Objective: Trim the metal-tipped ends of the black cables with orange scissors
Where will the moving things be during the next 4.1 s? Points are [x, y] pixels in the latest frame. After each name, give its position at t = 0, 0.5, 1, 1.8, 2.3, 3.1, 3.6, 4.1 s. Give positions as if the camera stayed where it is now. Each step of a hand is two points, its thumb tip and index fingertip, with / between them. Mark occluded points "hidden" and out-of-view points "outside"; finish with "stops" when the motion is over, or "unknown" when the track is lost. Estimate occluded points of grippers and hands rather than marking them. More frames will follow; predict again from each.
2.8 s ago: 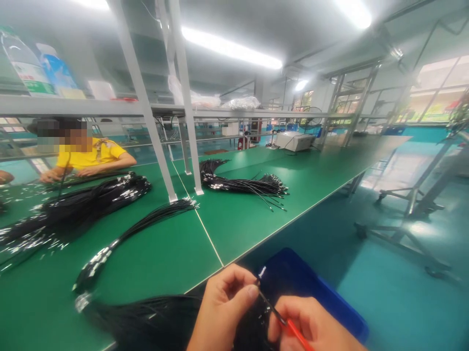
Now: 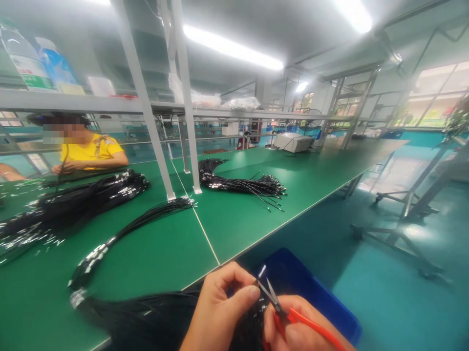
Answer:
orange-handled scissors: hidden [289, 312] [294, 310] [294, 304] [287, 310] [314, 296] [342, 284] [353, 275]
single black metal-tipped cable: [257, 280] [259, 281] [259, 280] [259, 276] [257, 281] [260, 280] [276, 274] [180, 292]
left hand: [257, 288]/[254, 295] [256, 289]/[254, 296] [256, 286]/[252, 296] [255, 283]/[253, 293] [254, 291]/[250, 295] [253, 282]/[252, 291] [268, 272]/[275, 278] [163, 301]/[180, 274]

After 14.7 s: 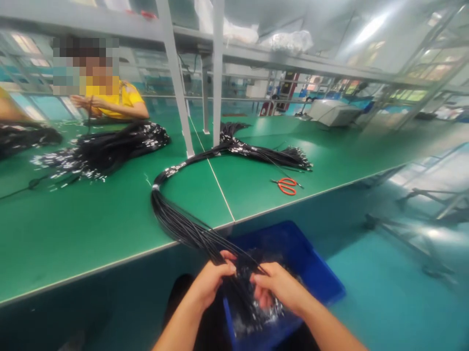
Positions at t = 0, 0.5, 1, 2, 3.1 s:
left hand: [240, 268]/[237, 259] [240, 264]/[236, 268] [241, 263]/[239, 265] [235, 254]/[237, 255] [233, 248]/[233, 247]
right hand: [247, 275]/[249, 287] [252, 277]/[249, 296] [250, 290]/[250, 314] [284, 305]/[296, 334] [273, 306]/[279, 330]

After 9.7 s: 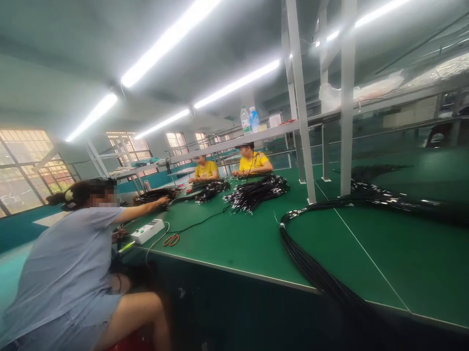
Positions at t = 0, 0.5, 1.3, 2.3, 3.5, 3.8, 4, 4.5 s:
tied bundle of black cables: hidden [301, 263] [297, 261] [302, 263] [299, 260] [293, 256] stops

